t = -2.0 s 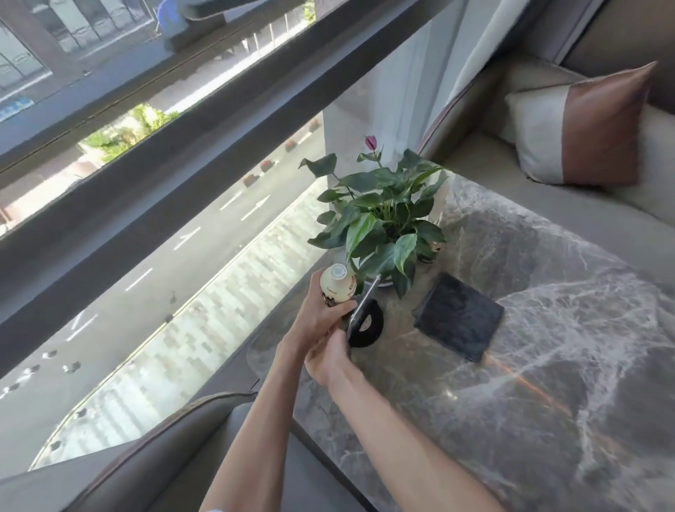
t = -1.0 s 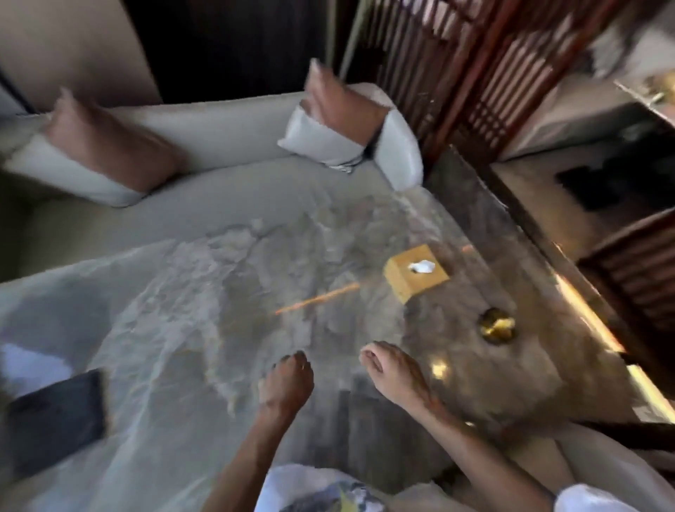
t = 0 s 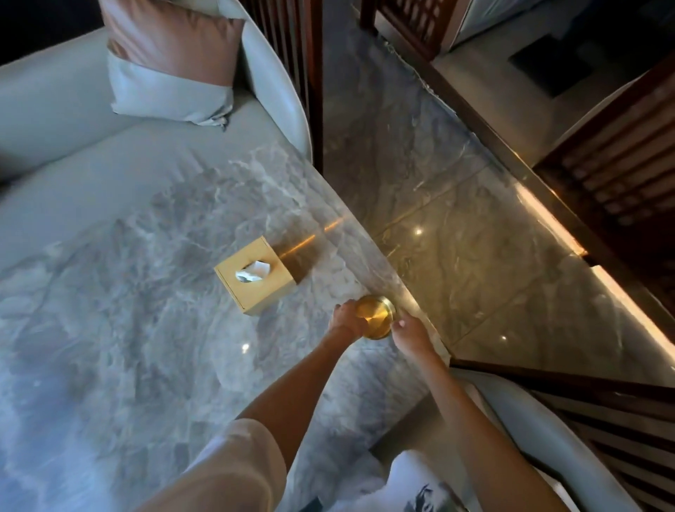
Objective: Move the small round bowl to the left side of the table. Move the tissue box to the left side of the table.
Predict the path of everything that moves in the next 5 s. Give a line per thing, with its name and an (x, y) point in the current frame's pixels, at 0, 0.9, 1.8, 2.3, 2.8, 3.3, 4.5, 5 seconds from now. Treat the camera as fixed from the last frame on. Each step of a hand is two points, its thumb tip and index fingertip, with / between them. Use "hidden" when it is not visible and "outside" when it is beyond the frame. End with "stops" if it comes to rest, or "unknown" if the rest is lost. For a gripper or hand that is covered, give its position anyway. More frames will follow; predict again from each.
gold round bowl: (373, 317) (151, 428) outside outside outside outside stops
left hand: (359, 323)/(357, 305) (128, 476)/(124, 446) outside outside outside outside outside outside
right hand: (396, 322)/(391, 315) (177, 418)/(167, 399) outside outside outside outside outside outside

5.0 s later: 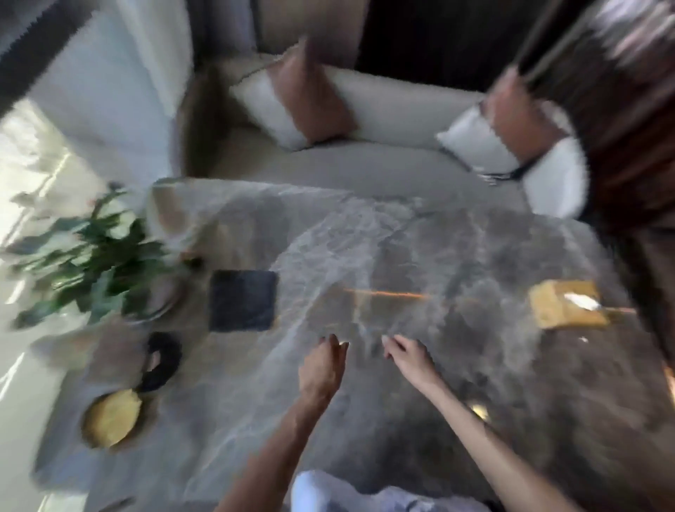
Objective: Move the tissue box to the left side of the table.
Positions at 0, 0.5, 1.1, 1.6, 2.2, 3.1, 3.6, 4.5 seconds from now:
yellow tissue box: (568, 305) (568, 305) (568, 301) (452, 316) (213, 424) (170, 432) (182, 427) (179, 429)
left hand: (345, 343)/(336, 355) (516, 326)/(509, 322) (583, 308)/(567, 297) (456, 332)/(425, 309) (230, 454)/(185, 452) (189, 455)/(124, 470) (191, 455)/(142, 452) (166, 457)/(147, 459)
right hand: (384, 338)/(388, 359) (583, 339)/(579, 345) (581, 312)/(569, 315) (470, 319)/(461, 319) (229, 395)/(213, 394) (181, 400)/(171, 393) (190, 411)/(211, 389) (190, 420)/(214, 423)

